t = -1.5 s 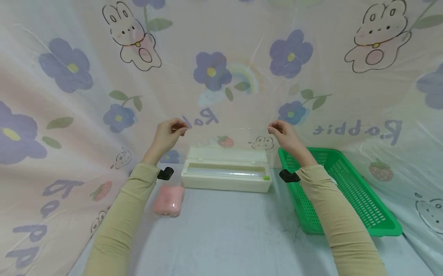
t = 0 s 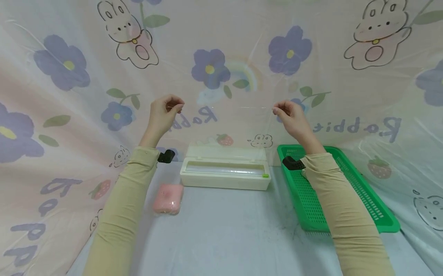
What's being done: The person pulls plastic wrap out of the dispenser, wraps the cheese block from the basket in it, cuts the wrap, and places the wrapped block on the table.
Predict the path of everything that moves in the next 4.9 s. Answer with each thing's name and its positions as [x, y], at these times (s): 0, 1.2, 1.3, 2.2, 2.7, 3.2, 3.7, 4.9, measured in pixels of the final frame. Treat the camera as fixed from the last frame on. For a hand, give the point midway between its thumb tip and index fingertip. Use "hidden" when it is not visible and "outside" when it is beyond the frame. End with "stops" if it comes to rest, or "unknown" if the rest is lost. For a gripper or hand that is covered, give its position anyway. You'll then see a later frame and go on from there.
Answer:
clear plastic wrap sheet: [226, 136] [224, 162] [224, 165] [218, 209] [221, 218] [221, 220] [221, 221] [220, 217]
left hand: [184, 103] [166, 156] [162, 157] [160, 236] [171, 257] [171, 250] stops
right hand: [277, 108] [286, 164] [282, 172] [275, 252] [269, 273] outside [271, 275] [312, 177]

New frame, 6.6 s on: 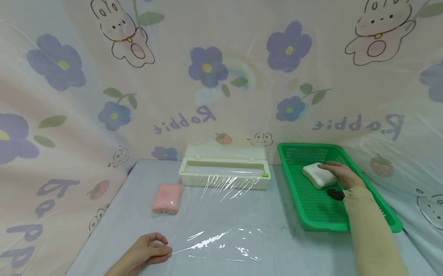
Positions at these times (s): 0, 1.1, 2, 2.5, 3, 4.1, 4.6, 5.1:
white and tan cheese block: [320, 176] [319, 176] [318, 161] [302, 158] [261, 176] [218, 220] [217, 226] [218, 227]
right hand: [327, 165] [329, 175] [328, 159] [312, 157] [269, 176] [224, 220] [223, 227] [224, 229]

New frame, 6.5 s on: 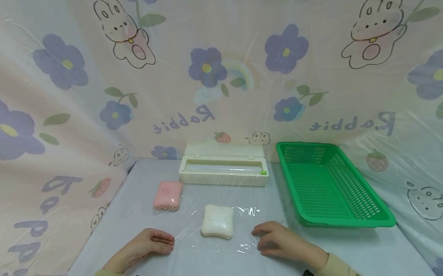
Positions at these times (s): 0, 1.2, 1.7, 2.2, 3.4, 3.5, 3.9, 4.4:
clear plastic wrap sheet: [219, 214] [219, 212] [220, 213] [220, 211] [220, 197] [221, 194] [220, 187] [219, 187]
white and tan cheese block: [217, 222] [217, 222] [217, 222] [219, 220] [221, 204] [221, 201] [220, 193] [220, 191]
left hand: [173, 247] [180, 225] [178, 227] [209, 228] [214, 199] [213, 195] [210, 184] [206, 186]
right hand: [262, 256] [260, 227] [261, 227] [235, 230] [234, 203] [235, 198] [235, 187] [239, 186]

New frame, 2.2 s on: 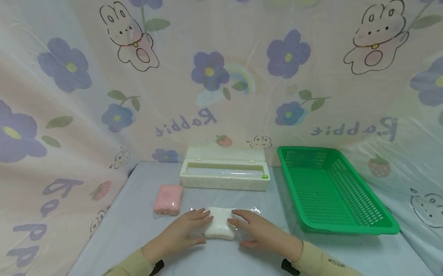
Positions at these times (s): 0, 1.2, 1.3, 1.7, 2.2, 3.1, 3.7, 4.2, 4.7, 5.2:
clear plastic wrap sheet: [221, 215] [222, 200] [222, 198] [221, 191] [221, 191] [222, 190] [222, 190] [224, 191] [248, 194] [248, 194]
white and tan cheese block: [220, 224] [222, 207] [222, 204] [221, 196] [221, 193] [222, 192] stops
left hand: [209, 232] [215, 202] [214, 198] [211, 187] [207, 189] [194, 185] [193, 186] [191, 186] [203, 175] [254, 172]
right hand: [236, 235] [235, 206] [236, 202] [236, 191] [241, 190] [255, 188] [256, 191] [267, 188] [268, 177] [267, 177]

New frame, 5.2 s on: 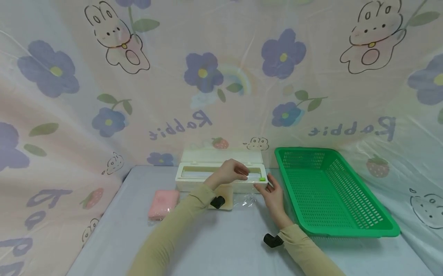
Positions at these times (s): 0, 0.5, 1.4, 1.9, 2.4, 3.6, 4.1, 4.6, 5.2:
small green slide cutter: [262, 179] [261, 178] [264, 180] [263, 179] [256, 179] [249, 179] [239, 178] [226, 178] [225, 178]
left hand: [250, 175] [262, 174] [265, 178] [263, 179] [258, 179] [250, 178] [240, 178] [226, 177] [228, 179]

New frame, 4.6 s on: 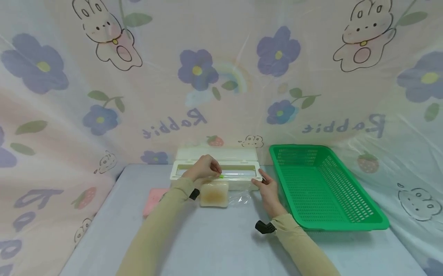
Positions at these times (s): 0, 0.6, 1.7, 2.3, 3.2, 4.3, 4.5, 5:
white and tan cheese block: [215, 194] [215, 194] [215, 194] [215, 194] [215, 194] [213, 197] [213, 198] [217, 203]
small green slide cutter: [221, 176] [221, 176] [176, 175] stops
left hand: [221, 176] [223, 177] [177, 177] [175, 175] [180, 185] [184, 194] [183, 196] [185, 199]
right hand: [258, 176] [259, 176] [258, 176] [259, 176] [253, 184] [253, 188] [254, 188] [255, 196]

